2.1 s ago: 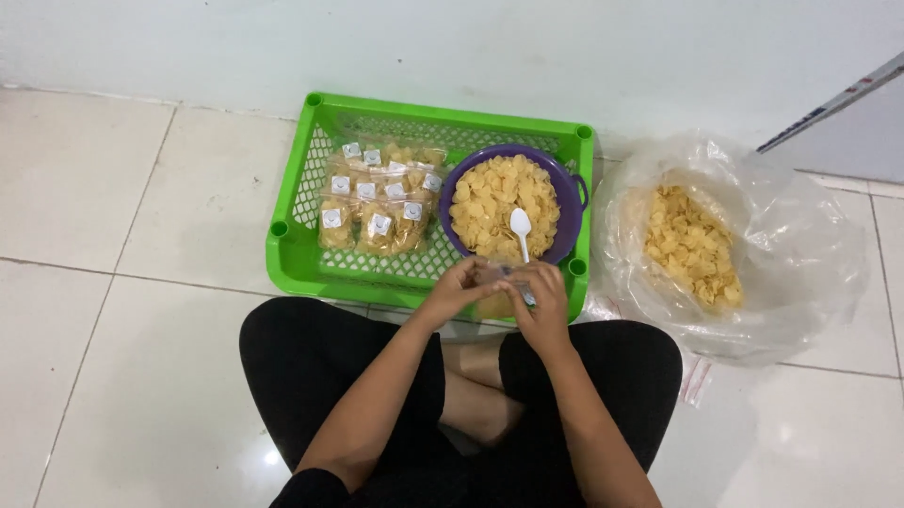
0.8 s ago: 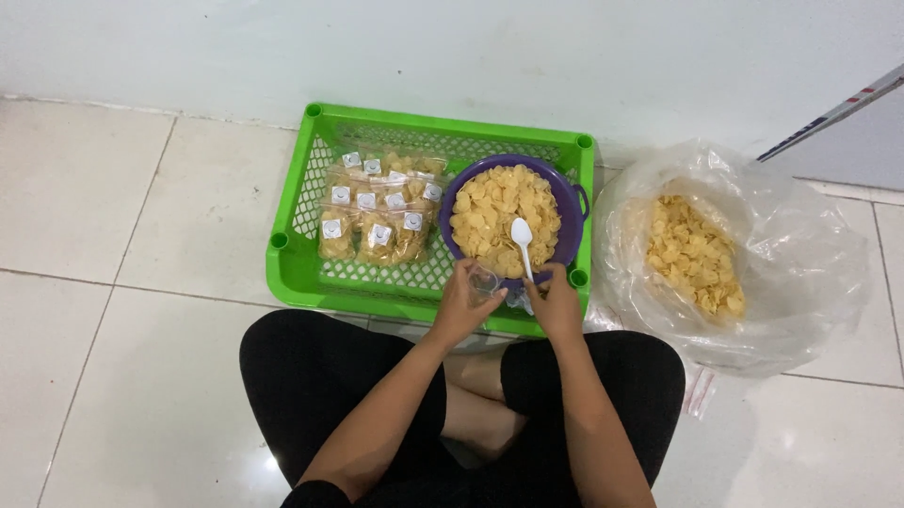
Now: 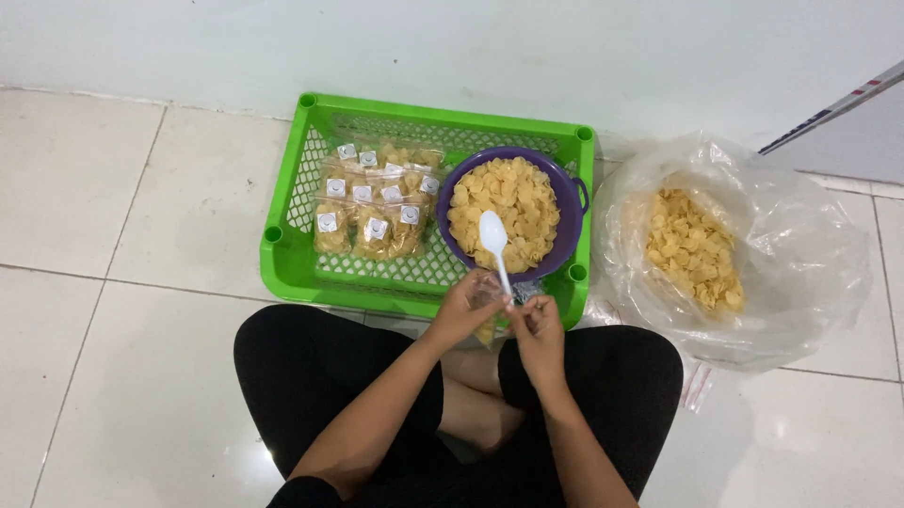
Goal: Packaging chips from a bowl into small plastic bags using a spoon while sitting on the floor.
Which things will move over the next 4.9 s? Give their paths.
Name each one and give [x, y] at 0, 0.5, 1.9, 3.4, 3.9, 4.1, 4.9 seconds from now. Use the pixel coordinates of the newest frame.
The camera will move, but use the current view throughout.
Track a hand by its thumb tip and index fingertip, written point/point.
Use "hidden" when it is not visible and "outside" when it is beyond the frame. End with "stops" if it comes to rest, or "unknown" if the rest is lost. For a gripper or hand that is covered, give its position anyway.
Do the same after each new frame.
white plastic spoon: [500, 258] [505, 274] [504, 269] [556, 243] [537, 242] [536, 244] [511, 266]
small clear plastic bag: [486, 308] [482, 313] [477, 299] [475, 267] stops
left hand: [509, 300]/[499, 287] [504, 312]/[502, 299] [497, 308]/[497, 291] [492, 278]/[467, 244] stops
right hand: [512, 308]/[523, 308] [517, 312]/[533, 293] [602, 299]/[610, 293] [549, 243]/[552, 242] [544, 244]/[540, 238] [545, 246]/[541, 240] [530, 274]/[523, 266]

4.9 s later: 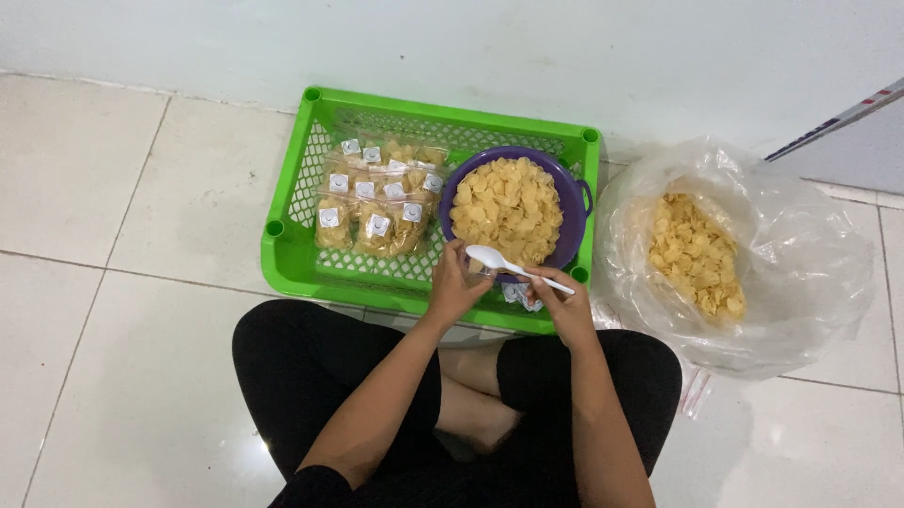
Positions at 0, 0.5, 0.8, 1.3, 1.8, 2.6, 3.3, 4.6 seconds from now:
white plastic spoon: [517, 270] [574, 260] [542, 252] [537, 252] [541, 249] [533, 248] [527, 260] [533, 246]
right hand: [535, 278]/[528, 270] [594, 258]/[577, 258] [555, 254]/[545, 253] [545, 252]/[535, 247] [556, 250]/[546, 248] [545, 255]/[541, 245] [547, 268]/[537, 257] [547, 256]/[542, 245]

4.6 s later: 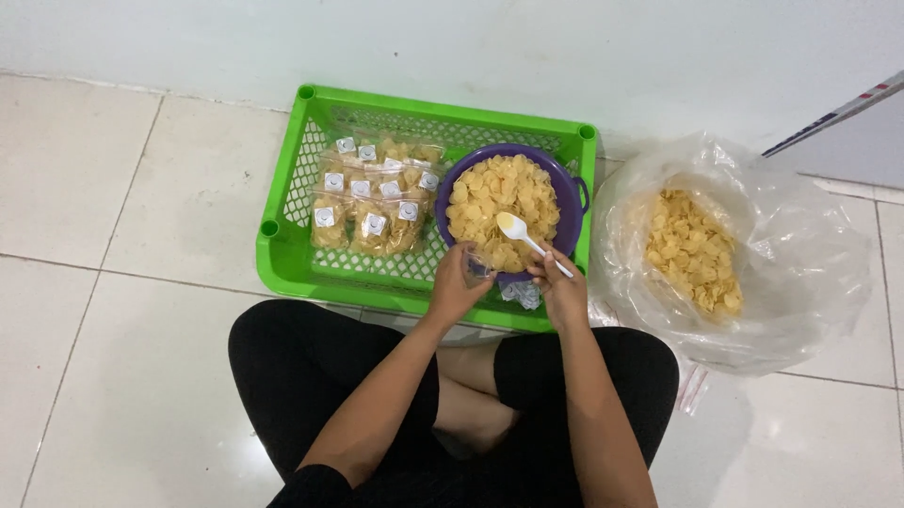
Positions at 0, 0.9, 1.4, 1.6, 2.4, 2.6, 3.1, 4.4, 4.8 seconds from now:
white plastic spoon: [534, 246] [555, 255] [529, 251] [521, 251] [520, 260] [513, 266] [512, 272] [514, 245] [529, 244]
right hand: [547, 255]/[543, 245] [563, 261]/[557, 254] [539, 256]/[536, 249] [527, 258]/[526, 248] [537, 272]/[531, 258] [531, 278]/[523, 264] [529, 283]/[522, 269] [521, 249]/[519, 244] [542, 255]/[538, 245]

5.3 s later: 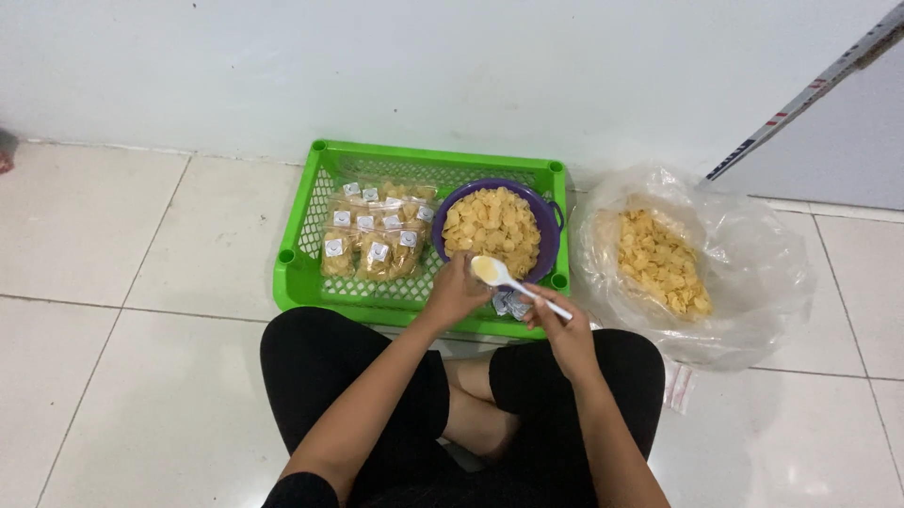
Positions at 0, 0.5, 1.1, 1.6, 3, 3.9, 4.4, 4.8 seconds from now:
white plastic spoon: [520, 288] [533, 278] [543, 227] [537, 246] [520, 261] [498, 267] [540, 252] [508, 262]
small clear plastic bag: [473, 279] [443, 295] [430, 276] [463, 287] [462, 274] [461, 277] stops
left hand: [494, 292]/[474, 262] [465, 303]/[454, 272] [453, 289]/[436, 259] [476, 298]/[467, 278] [483, 286]/[464, 262] [482, 286]/[456, 262] [480, 287]/[459, 267] [480, 288]/[462, 271]
right hand: [536, 300]/[526, 284] [550, 301]/[546, 281] [555, 238]/[561, 235] [548, 258]/[541, 248] [535, 262]/[530, 258] [524, 273]/[512, 265] [557, 265]/[550, 255] [526, 270]/[516, 263]

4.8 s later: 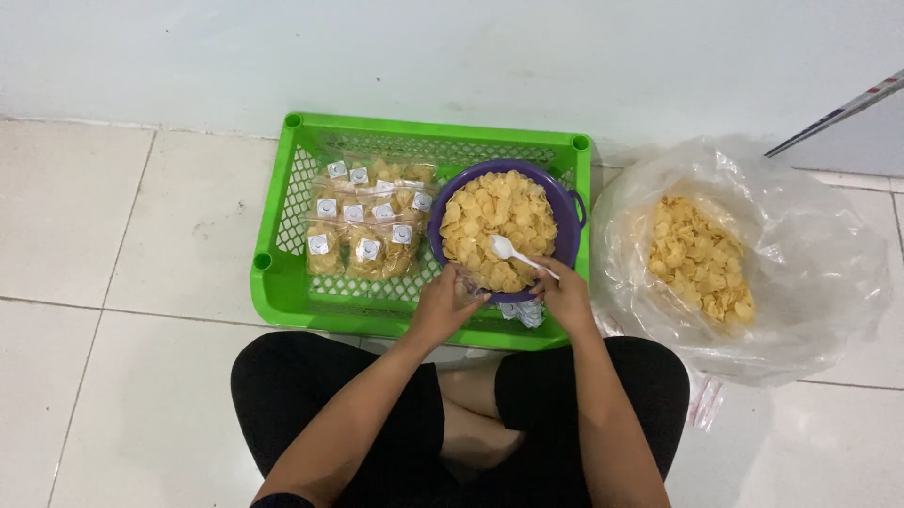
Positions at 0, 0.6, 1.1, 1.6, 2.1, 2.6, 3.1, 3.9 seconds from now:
white plastic spoon: [523, 258] [520, 257] [522, 257] [527, 262] [505, 282] [562, 258] [536, 268] [524, 260]
right hand: [543, 269]/[532, 259] [540, 264]/[531, 259] [542, 266]/[535, 259] [555, 273]/[542, 264] [540, 295]/[522, 281] [586, 271]/[574, 263] [561, 279]/[551, 272] [553, 271]/[539, 260]

